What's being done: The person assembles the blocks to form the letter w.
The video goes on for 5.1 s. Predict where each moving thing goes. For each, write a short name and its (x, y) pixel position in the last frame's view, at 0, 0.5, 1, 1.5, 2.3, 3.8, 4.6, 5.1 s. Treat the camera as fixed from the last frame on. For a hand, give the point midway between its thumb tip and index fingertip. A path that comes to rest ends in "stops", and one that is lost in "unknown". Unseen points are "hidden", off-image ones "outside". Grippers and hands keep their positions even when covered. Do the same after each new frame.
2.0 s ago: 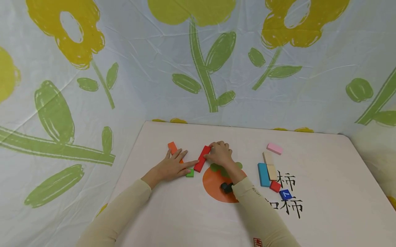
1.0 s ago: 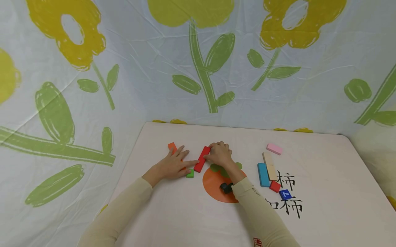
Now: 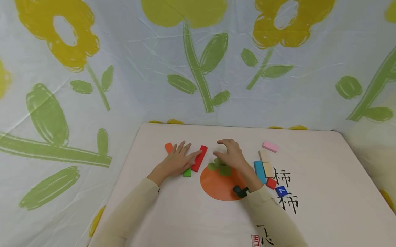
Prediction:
blue cube with number 7: (282, 191) (282, 191) (282, 191) (282, 191) (281, 190) (238, 149) (214, 145) (212, 145)
right hand: (217, 148) (248, 161) (278, 175) (284, 190) (285, 194) (240, 151) (217, 147) (214, 146)

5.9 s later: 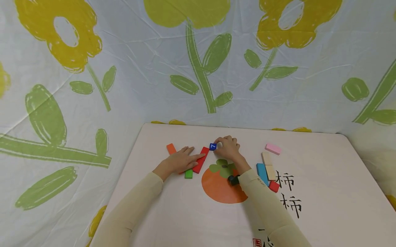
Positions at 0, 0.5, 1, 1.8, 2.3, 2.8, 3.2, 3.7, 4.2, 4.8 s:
left hand: (201, 160) (201, 160) (201, 160) (202, 153) (209, 149) stops
right hand: (215, 148) (215, 148) (215, 148) (218, 148) (231, 150) (253, 155) (272, 168) (276, 173) stops

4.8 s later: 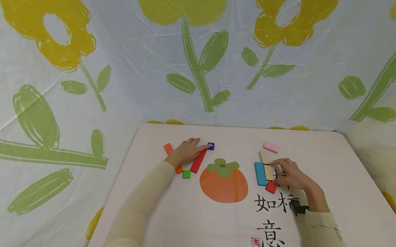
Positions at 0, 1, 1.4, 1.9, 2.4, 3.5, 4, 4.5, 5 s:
plain wooden block: (270, 172) (270, 172) (270, 171) (265, 166) (254, 160) (220, 149) (218, 153) stops
right hand: (273, 174) (274, 174) (274, 172) (270, 167) (258, 161) (223, 150) (222, 155) stops

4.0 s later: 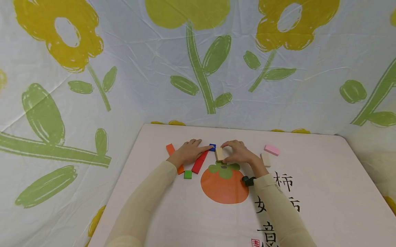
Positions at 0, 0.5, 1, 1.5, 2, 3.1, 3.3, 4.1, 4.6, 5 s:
right hand: (223, 156) (223, 157) (223, 157) (223, 157) (223, 157) (225, 155) (231, 154) (262, 162) (273, 164) (271, 160)

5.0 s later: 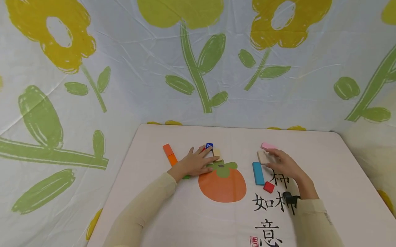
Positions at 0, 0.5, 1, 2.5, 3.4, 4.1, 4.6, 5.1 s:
plain wooden block: (262, 157) (262, 157) (262, 157) (227, 163) (221, 167) stops
right hand: (267, 158) (265, 157) (265, 157) (229, 165) (225, 169) stops

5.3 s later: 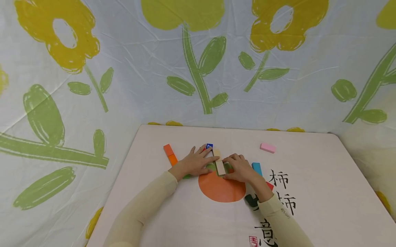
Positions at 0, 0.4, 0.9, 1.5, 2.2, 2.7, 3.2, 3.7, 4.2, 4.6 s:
small red cube: (270, 186) (270, 186) (270, 186) (270, 186) (268, 187) (268, 186) (269, 184) (258, 177) (235, 173) (229, 174)
right hand: (224, 170) (224, 170) (232, 167) (258, 174) (270, 191) (271, 191) (271, 189) (260, 180) (238, 177) (230, 176)

